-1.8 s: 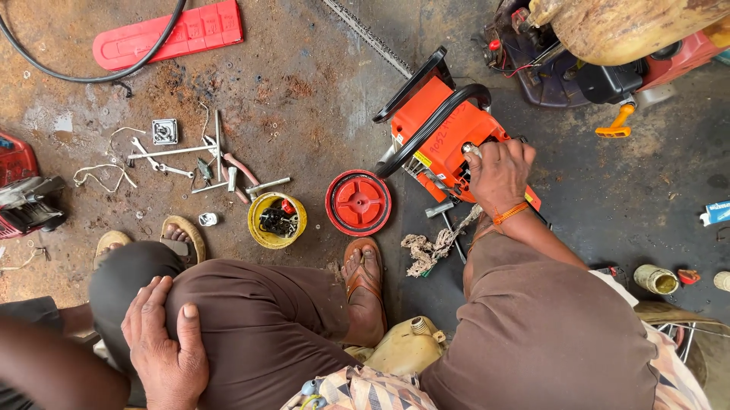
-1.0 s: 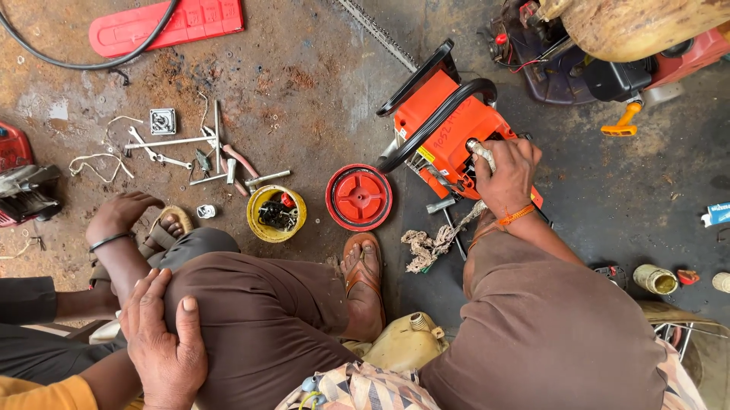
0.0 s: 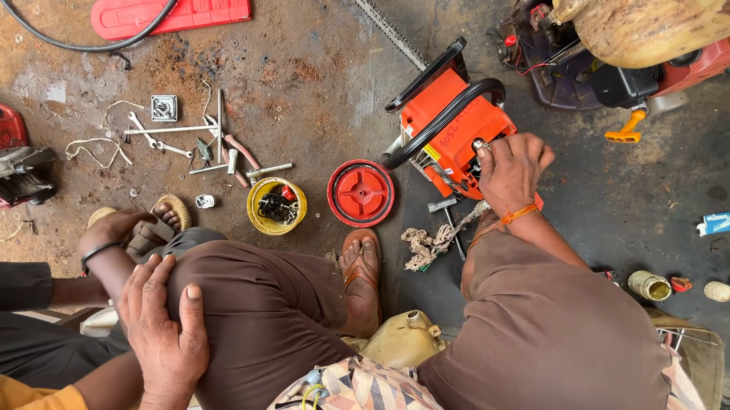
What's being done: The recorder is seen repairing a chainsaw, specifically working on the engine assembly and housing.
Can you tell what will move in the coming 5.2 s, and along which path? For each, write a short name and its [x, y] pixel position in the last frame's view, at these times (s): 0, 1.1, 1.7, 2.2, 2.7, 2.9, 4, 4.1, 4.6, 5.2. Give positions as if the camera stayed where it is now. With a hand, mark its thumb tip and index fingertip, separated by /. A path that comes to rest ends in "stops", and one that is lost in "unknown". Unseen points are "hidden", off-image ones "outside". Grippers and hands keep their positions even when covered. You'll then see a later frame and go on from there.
left hand: [194, 286]/[169, 258] [196, 283]/[172, 255] [193, 282]/[167, 254] [205, 270]/[170, 244] [196, 277]/[163, 250] [177, 291]/[149, 261] [191, 284]/[165, 254] [191, 284]/[165, 255] [194, 283]/[168, 255] [197, 282]/[171, 254]

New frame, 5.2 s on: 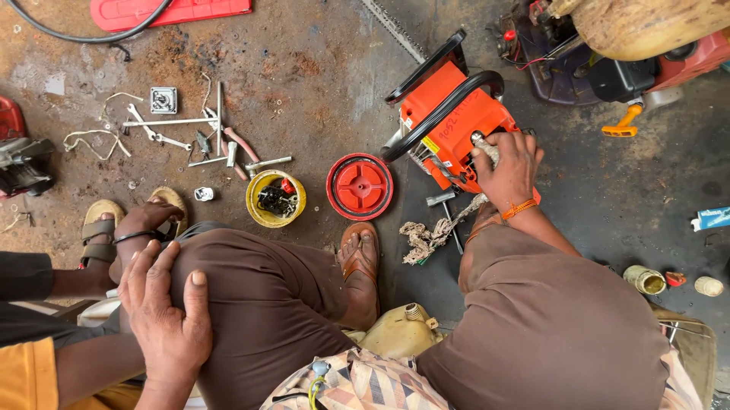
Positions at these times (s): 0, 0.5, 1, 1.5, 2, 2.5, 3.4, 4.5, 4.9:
dirty cloth rag: [436, 235] [440, 231] [440, 222] [441, 224] [438, 227] [436, 225] [445, 201] [470, 181] [477, 173]
left hand: [198, 273]/[172, 245] [206, 272]/[182, 243] [202, 270]/[176, 242] [201, 270]/[175, 242] [202, 269]/[176, 240] [202, 270]/[173, 243] [200, 275]/[170, 247] [212, 270]/[178, 244] [211, 268]/[178, 242]
right hand: [476, 148]/[487, 146] [488, 141]/[498, 147] [482, 135]/[491, 138] [479, 136]/[493, 140] [477, 136]/[490, 138] [482, 139]/[492, 141] [481, 146]/[485, 134] [507, 125]/[515, 116] [506, 125]/[514, 128]

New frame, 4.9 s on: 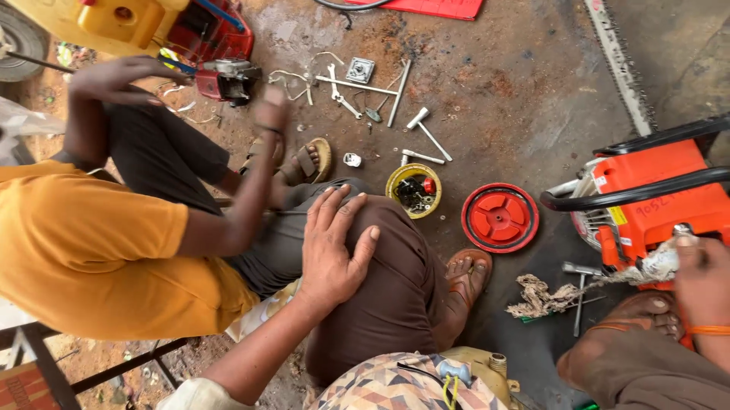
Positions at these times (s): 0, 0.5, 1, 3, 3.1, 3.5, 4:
orange chainsaw: [652, 194] [652, 194] [652, 194] hidden hidden hidden outside
dirty cloth rag: [616, 277] [612, 272] [590, 315] hidden hidden hidden hidden
right hand: [681, 247]/[688, 255] [679, 248]/[690, 251] [656, 315]/[639, 299] unknown

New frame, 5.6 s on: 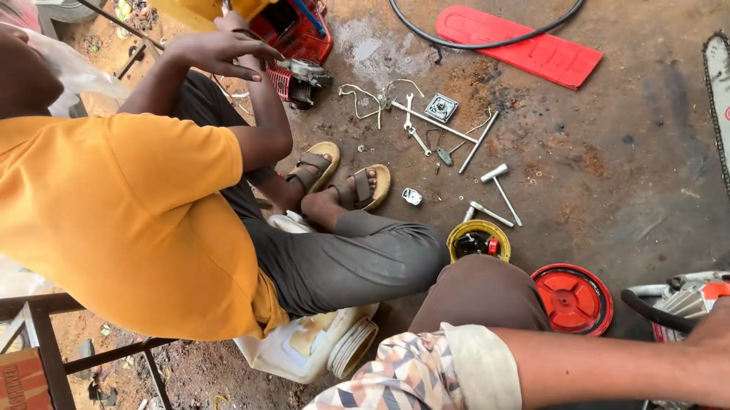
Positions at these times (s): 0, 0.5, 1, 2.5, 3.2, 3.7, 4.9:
orange chainsaw: hidden [713, 289] [726, 328] outside outside outside outside
dirty cloth rag: hidden hidden [729, 400] outside outside outside [518, 400]

